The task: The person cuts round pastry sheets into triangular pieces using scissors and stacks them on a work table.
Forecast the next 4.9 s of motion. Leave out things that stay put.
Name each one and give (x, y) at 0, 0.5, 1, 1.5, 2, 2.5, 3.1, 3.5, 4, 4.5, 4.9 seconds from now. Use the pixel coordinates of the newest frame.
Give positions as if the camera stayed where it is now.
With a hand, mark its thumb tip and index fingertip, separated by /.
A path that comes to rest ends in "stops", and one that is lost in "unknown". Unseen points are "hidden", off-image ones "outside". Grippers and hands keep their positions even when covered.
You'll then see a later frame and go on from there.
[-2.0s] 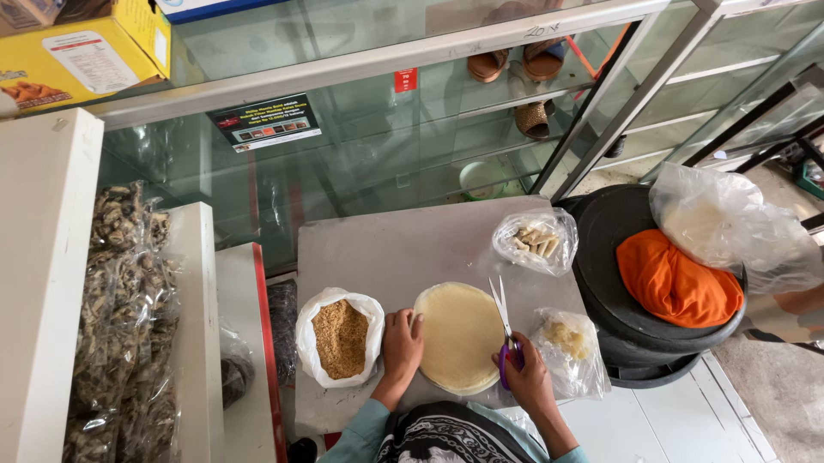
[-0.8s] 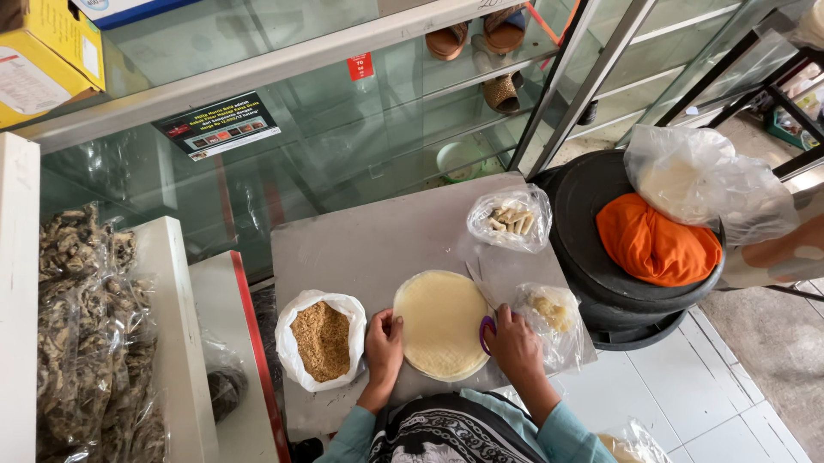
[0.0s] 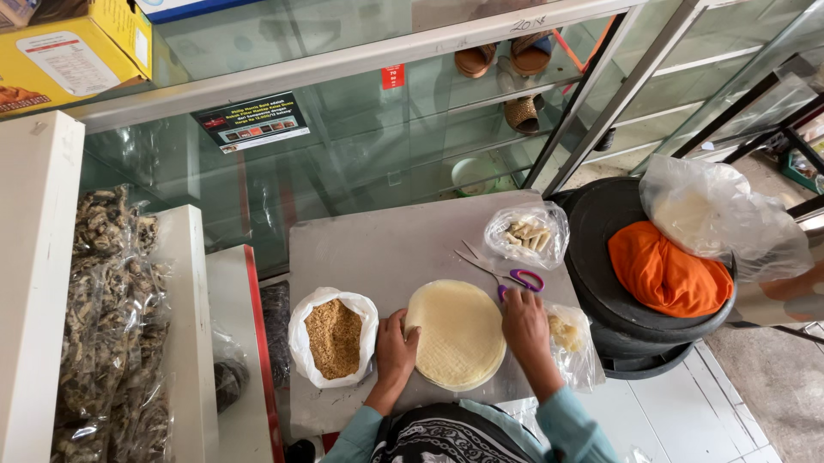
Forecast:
purple-handled scissors: (502, 275) (503, 276) (503, 276) (503, 278) (501, 279) (496, 280) (485, 313) (491, 430) (474, 450) (441, 409) (442, 410)
left hand: (418, 330)/(405, 312) (419, 329)/(408, 313) (422, 329)/(407, 309) (421, 328)/(399, 309) (426, 331)/(409, 321) (428, 330)/(401, 311) (425, 353)/(418, 352) (433, 353)/(430, 354) (439, 363)/(424, 354) stops
right hand: (505, 304)/(509, 294) (490, 342)/(495, 330) (468, 356)/(474, 322) (507, 295)/(510, 282) (513, 288)/(513, 274) (502, 296)/(505, 273) (493, 325)/(498, 312) (500, 454)/(490, 435) outside/(467, 455) (439, 420)/(430, 417) (436, 416)/(429, 420)

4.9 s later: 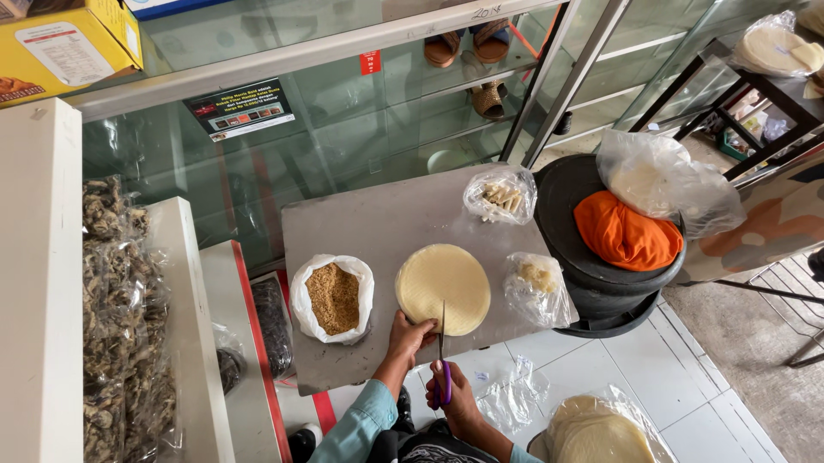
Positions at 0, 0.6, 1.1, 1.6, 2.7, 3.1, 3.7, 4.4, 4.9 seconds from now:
purple-handled scissors: (442, 358) (442, 360) (440, 339) (442, 343) (442, 335) (441, 333) (448, 332) (447, 327) (451, 326)
left hand: (435, 320)/(419, 313) (436, 321)/(420, 311) (434, 317)/(422, 309) (435, 318)/(423, 310) (433, 277)/(428, 251) (432, 275)/(427, 251) (444, 272)/(421, 256) (438, 264)/(431, 259) (439, 277)/(436, 270)
right hand: (436, 362)/(430, 369) (430, 363)/(431, 375) (433, 341)/(431, 352) (431, 345)/(434, 355) (434, 338)/(434, 349) (433, 335)/(433, 344) (439, 336)/(438, 349) (437, 330)/(435, 342) (447, 330)/(438, 341)

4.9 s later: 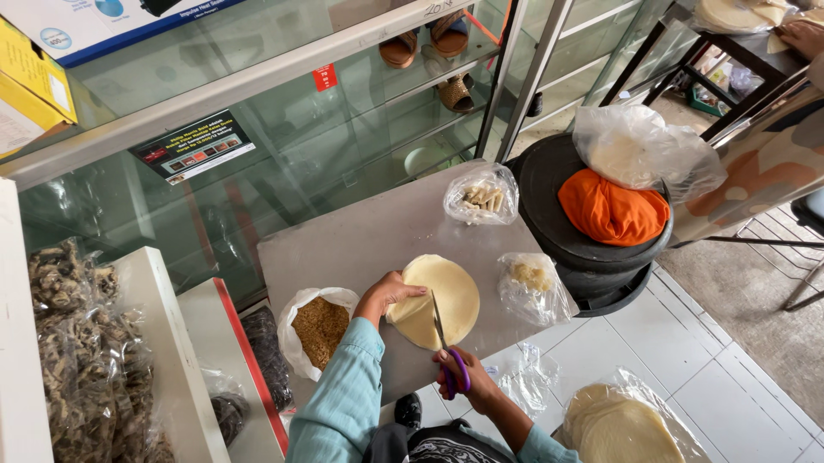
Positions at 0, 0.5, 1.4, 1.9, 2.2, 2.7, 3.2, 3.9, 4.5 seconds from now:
left hand: (425, 292)/(421, 284) (426, 289)/(430, 265) (409, 299)/(408, 290) (420, 314)/(406, 284) (421, 315)/(406, 285) (423, 316)/(410, 286) (426, 320)/(417, 291) (417, 293)/(414, 290) (419, 291)/(418, 286)
right hand: (441, 350)/(434, 361) (447, 377)/(439, 368) (443, 364)/(440, 375) (440, 350)/(438, 363) (438, 356)/(443, 370) (433, 347)/(435, 363) stops

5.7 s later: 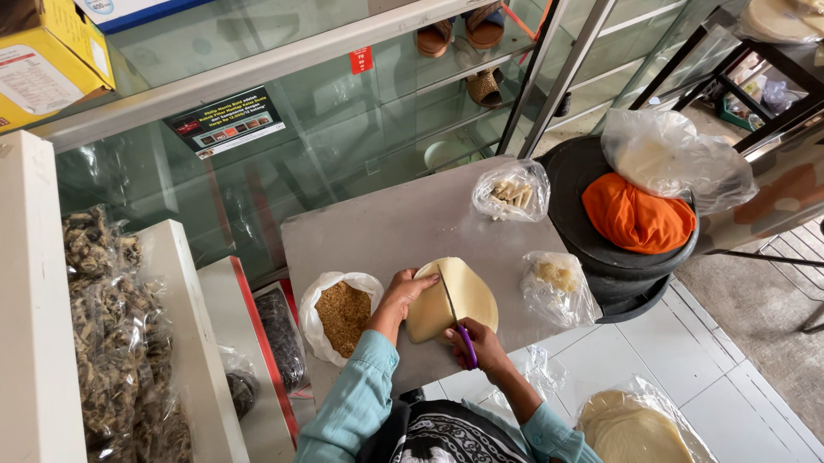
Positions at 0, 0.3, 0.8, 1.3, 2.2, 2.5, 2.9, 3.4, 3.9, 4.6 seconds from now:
purple-handled scissors: (458, 323) (453, 312) (448, 305) (446, 298) (489, 249) (494, 244) stops
stack of pale pastry sheets: (452, 300) (449, 300) (447, 298) (443, 298) (473, 301) stops
half-round stack of pastry sheets: hidden hidden hidden hidden (430, 295) (431, 274) (442, 296) (452, 299) (434, 267) (416, 252)
left hand: (438, 275)/(431, 273) (441, 278)/(434, 273) (444, 278)/(441, 275) (442, 282)/(440, 276) (436, 263)/(428, 256) (439, 249)/(430, 242) (435, 258)/(427, 243) (439, 288)/(439, 284) (403, 246)/(400, 240) (375, 247)/(365, 236)
right hand: (448, 331)/(451, 335) (446, 319)/(447, 327) (446, 314)/(447, 325) (447, 307)/(449, 319) (467, 277)/(471, 247) (435, 288)/(435, 269) (442, 294)/(435, 280) (467, 312)/(463, 291) (438, 258)/(433, 243) (459, 239)/(459, 231)

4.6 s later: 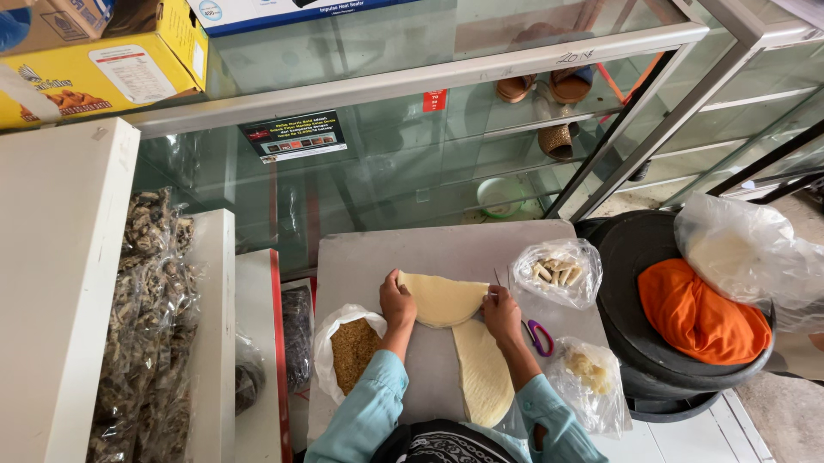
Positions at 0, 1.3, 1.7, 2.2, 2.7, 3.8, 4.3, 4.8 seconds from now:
purple-handled scissors: (527, 324) (527, 324) (527, 324) (517, 312) (523, 321) (527, 338) (560, 410) (571, 442)
stack of pale pastry sheets: (484, 373) (484, 373) (484, 373) (484, 373) (494, 383) (490, 391) (503, 384) (499, 384)
left hand: (401, 285)/(395, 271) (438, 294)/(433, 273) (431, 289)/(424, 273) (429, 278)/(422, 257) (480, 348)/(484, 322) (473, 354)/(474, 340) (499, 357)/(495, 344) (467, 364)/(464, 356)
right hand: (488, 297)/(490, 287) (469, 283)/(480, 261) (477, 279)/(493, 257) (521, 346)/(523, 332) (513, 338)/(525, 327) (515, 344)/(533, 329) (549, 417)/(550, 404) (560, 445)/(560, 436)

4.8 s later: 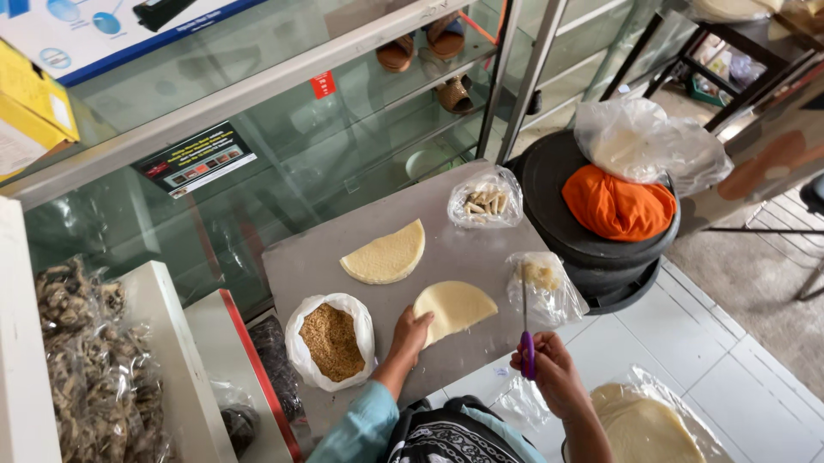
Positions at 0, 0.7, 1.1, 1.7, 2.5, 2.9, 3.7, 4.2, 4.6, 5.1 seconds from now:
purple-handled scissors: (525, 331) (501, 364) (507, 401) (484, 379) (485, 379) (486, 380) (483, 380) (484, 382) (481, 377) (482, 376)
stack of pale pastry sheets: (453, 309) (437, 327) (442, 334) (444, 340) (449, 340) stops
left hand: (433, 312)/(430, 307) (417, 342)/(412, 339) (432, 359)/(422, 350) (442, 370)/(431, 348) (445, 360)/(417, 325) (449, 361)/(423, 326) (447, 361)/(421, 327) (448, 363)/(421, 328) (442, 351)/(420, 325) (441, 326)/(427, 318)
right hand: (532, 348)/(530, 341) (508, 383)/(500, 371) (518, 414)/(503, 410) (490, 387)/(478, 386) (486, 390)/(480, 389) (483, 393)/(481, 391) (475, 394)/(481, 399) (476, 392)/(481, 397) (471, 387)/(476, 393) (475, 387)/(478, 391)

